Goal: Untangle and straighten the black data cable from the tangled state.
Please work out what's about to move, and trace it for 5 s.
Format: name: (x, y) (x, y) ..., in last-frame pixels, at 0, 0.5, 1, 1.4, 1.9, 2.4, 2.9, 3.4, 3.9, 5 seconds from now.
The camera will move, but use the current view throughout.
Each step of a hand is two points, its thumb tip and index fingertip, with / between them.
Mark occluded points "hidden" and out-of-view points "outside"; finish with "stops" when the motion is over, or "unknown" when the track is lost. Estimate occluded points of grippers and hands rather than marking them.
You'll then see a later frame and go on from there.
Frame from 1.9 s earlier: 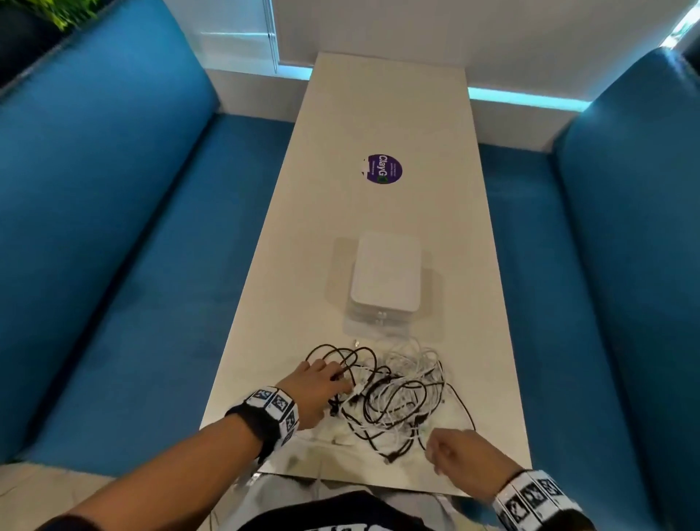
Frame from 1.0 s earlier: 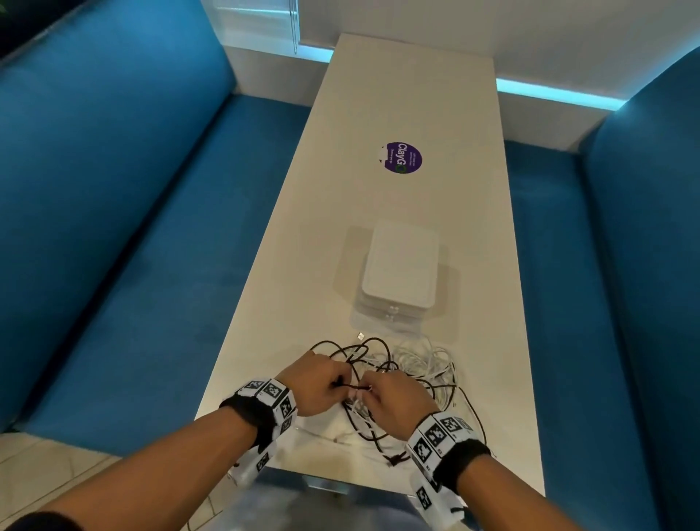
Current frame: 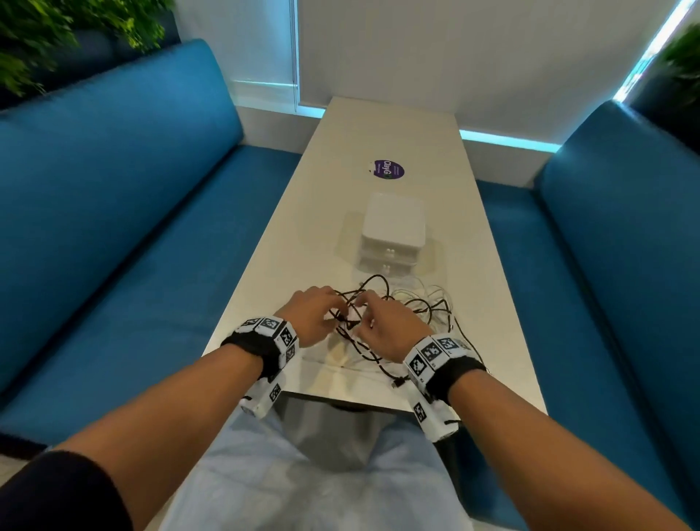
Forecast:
black data cable: (366, 317) (371, 314) (379, 328) (384, 328) (394, 337) (399, 331) (378, 330) (378, 330) (379, 332) (367, 325)
tangled bunch of white cables: (402, 315) (399, 317) (404, 331) (408, 333) (405, 325) (418, 323) (404, 333) (399, 326) (404, 321) (393, 316)
left hand: (334, 320)/(348, 313) (309, 335)/(335, 328) (390, 338)/(389, 318) (399, 330)/(392, 337) (397, 313)/(396, 310) (410, 331)/(384, 336) (406, 323)/(402, 326) (398, 316)/(396, 324) (394, 331)/(381, 327) (395, 319)/(381, 320)
right hand: (358, 325)/(355, 306) (351, 351)/(344, 354) (405, 317)/(397, 317) (415, 309)/(414, 313) (429, 306)/(423, 312) (469, 322)/(461, 322) (418, 316)/(415, 332) (410, 321)/(402, 331) (424, 315)/(430, 315) (402, 318)/(409, 318)

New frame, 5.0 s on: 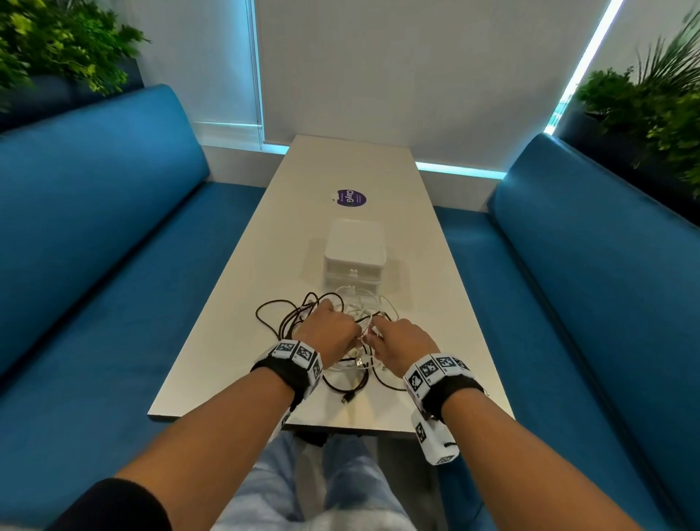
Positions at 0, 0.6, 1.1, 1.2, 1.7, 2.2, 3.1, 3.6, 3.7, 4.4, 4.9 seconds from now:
black data cable: (334, 345) (338, 344) (330, 345) (327, 347) (325, 353) (322, 354) (320, 353) (316, 349) (316, 349) (313, 348) (328, 355)
tangled bunch of white cables: (359, 334) (361, 334) (360, 335) (359, 341) (347, 339) (349, 340) (342, 343) stops
single white USB cable: hidden hidden hidden hidden (398, 328) (388, 330) (393, 336) (407, 344) (404, 335) (408, 325) (415, 344)
left hand: (361, 336)/(348, 338) (352, 332)/(355, 331) (367, 332)/(367, 326) (373, 333)/(369, 323) (326, 338)/(347, 332) (347, 329)/(352, 333) (328, 338)/(359, 320) (325, 332)/(354, 316) (329, 329)/(356, 319) (349, 331)/(356, 324) (333, 323)/(349, 318)
right hand: (367, 334)/(374, 334) (398, 334)/(403, 336) (375, 337)/(372, 326) (372, 335)/(373, 336) (395, 331)/(409, 338) (384, 333)/(384, 321) (391, 335)/(394, 341) (418, 341)/(420, 342) (407, 333)/(409, 333) (373, 326)/(381, 331) (419, 338)/(424, 341)

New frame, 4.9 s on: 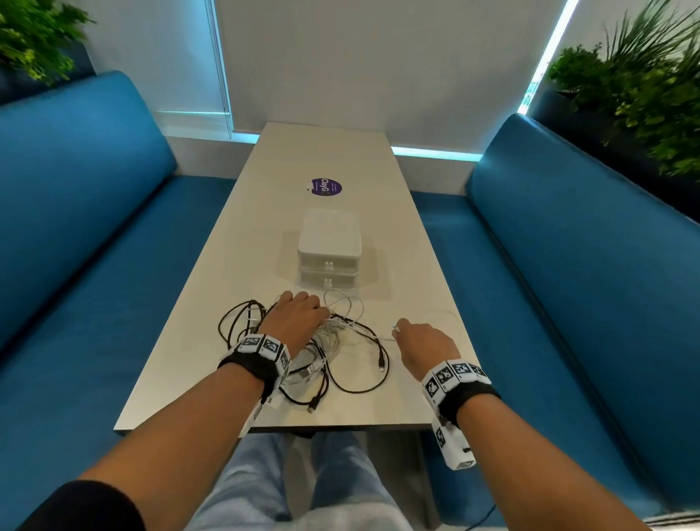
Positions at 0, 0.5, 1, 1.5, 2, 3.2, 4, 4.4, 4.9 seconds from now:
black data cable: (306, 353) (286, 354) (291, 356) (295, 353) (291, 356) (276, 347) (269, 350) (268, 351) (262, 351)
tangled bunch of white cables: (317, 339) (316, 345) (316, 344) (320, 342) (319, 342) (290, 333) (291, 330) (288, 330) (282, 330)
single white USB cable: (394, 335) (405, 327) (416, 327) (447, 338) (430, 339) (444, 343) (439, 326) (459, 326) (452, 313)
left hand: (309, 319)/(326, 312) (313, 326)/(326, 319) (295, 331)/(321, 317) (298, 327)/(327, 312) (299, 327)/(323, 310) (347, 342)/(356, 327) (327, 335)/(335, 335) (325, 338)/(329, 337) (326, 334)/(328, 336)
right hand: (397, 329)/(404, 332) (341, 327)/(349, 332) (369, 328)/(375, 325) (381, 324)/(382, 311) (343, 342)/(346, 339) (395, 326)/(397, 329) (442, 337)/(434, 328) (420, 333)/(413, 320) (361, 339)/(372, 340)

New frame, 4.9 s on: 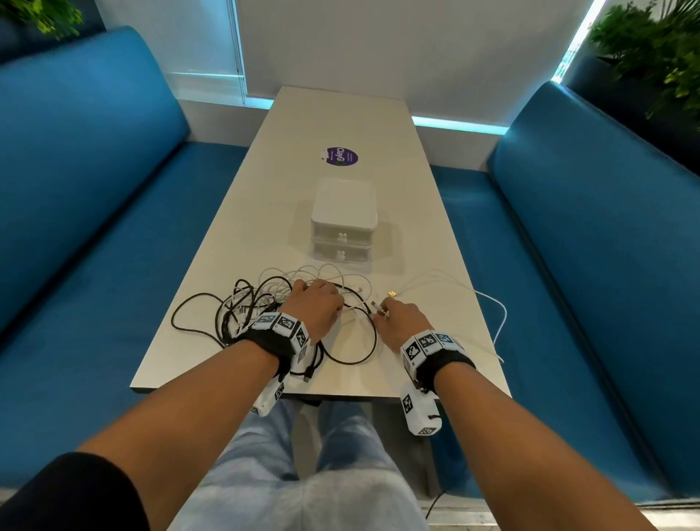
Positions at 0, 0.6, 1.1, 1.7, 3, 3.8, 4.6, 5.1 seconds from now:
black data cable: (273, 320) (278, 320) (280, 321) (276, 320) (274, 321) (276, 323) (288, 325) (289, 324)
single white USB cable: (468, 290) (470, 290) (472, 289) (468, 281) (462, 282) (462, 269) (465, 274) (469, 280)
left hand: (337, 306)/(339, 308) (362, 304)/(375, 294) (367, 290)/(365, 300) (351, 290)/(357, 287) (337, 292)/(350, 287) (357, 317)/(351, 309) (356, 305)/(345, 308) (347, 306)/(340, 307)
right hand: (373, 313)/(384, 314) (386, 310)/(387, 305) (383, 282)/(388, 296) (365, 271)/(366, 285) (403, 287)/(402, 292) (357, 269)/(355, 284) (370, 280)/(362, 288) (358, 300)/(364, 311)

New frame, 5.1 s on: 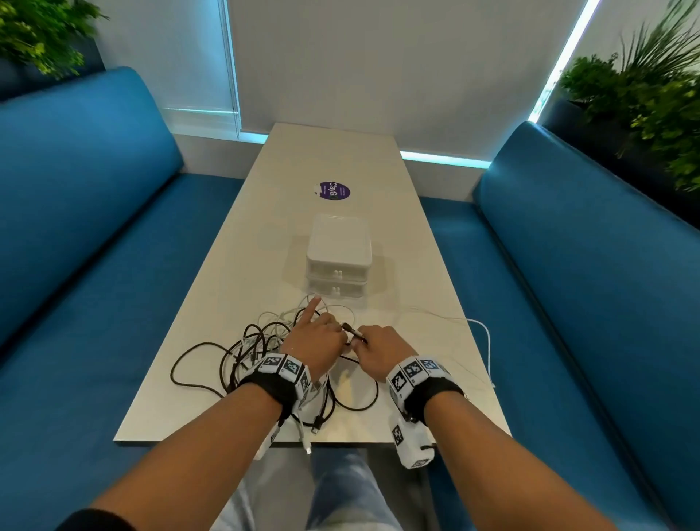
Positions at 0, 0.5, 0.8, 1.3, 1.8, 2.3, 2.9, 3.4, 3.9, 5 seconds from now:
black data cable: (284, 366) (287, 363) (283, 364) (307, 357) (310, 357) (316, 357) (318, 357) (322, 350) stops
tangled bunch of white cables: (301, 344) (303, 345) (301, 344) (302, 342) (305, 340) (302, 338) (302, 335) (299, 335) (302, 334) (299, 328)
left hand: (343, 345)/(336, 346) (333, 341)/(331, 341) (332, 337)/(336, 340) (332, 342)/(323, 343) (337, 339)/(337, 333) (338, 345)/(331, 341) (337, 342)/(337, 334) (323, 350)/(327, 333) (335, 344)/(337, 332) (327, 341)/(336, 323)
right hand: (355, 339)/(360, 350) (392, 328)/(397, 335) (346, 338)/(345, 342) (404, 331)/(406, 338) (350, 341)/(344, 328) (354, 337)/(363, 345) (354, 332)/(352, 336) (376, 319)/(383, 327) (344, 340)/(352, 346) (338, 341)/(341, 330)

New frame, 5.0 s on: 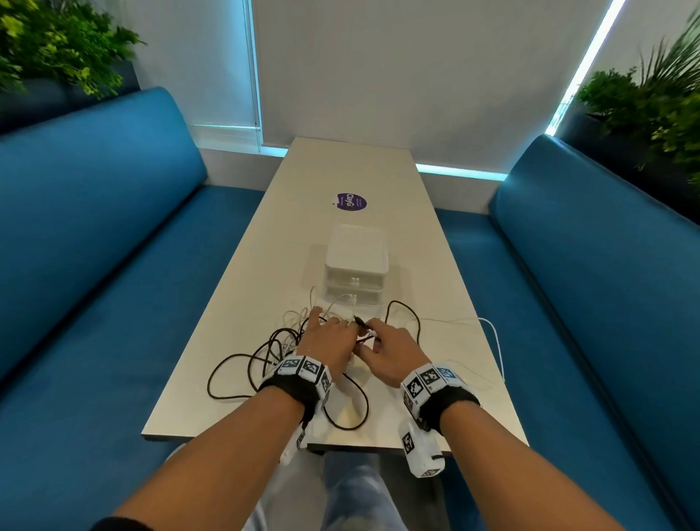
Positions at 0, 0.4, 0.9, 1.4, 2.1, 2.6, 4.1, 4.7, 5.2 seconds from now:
black data cable: (339, 355) (340, 356) (347, 353) (351, 356) (354, 356) (352, 348) (361, 350) stops
single white USB cable: (476, 319) (476, 322) (477, 322) (478, 321) (477, 321) (479, 324) (483, 326) (480, 325) (485, 331)
left hand: (344, 346)/(353, 328) (359, 346)/(348, 344) (344, 349)/(342, 348) (345, 350)/(345, 354) (338, 348)/(346, 348) (342, 350)/(339, 349) (346, 348)/(346, 351) (349, 347)/(344, 352) (340, 350)/(341, 352)
right hand: (355, 345)/(358, 335) (369, 337)/(389, 355) (405, 331)/(412, 348) (364, 352)/(372, 362) (369, 345)/(365, 331) (377, 340)/(380, 350) (400, 324)/(402, 319) (368, 341)/(371, 347) (393, 336)/(398, 325)

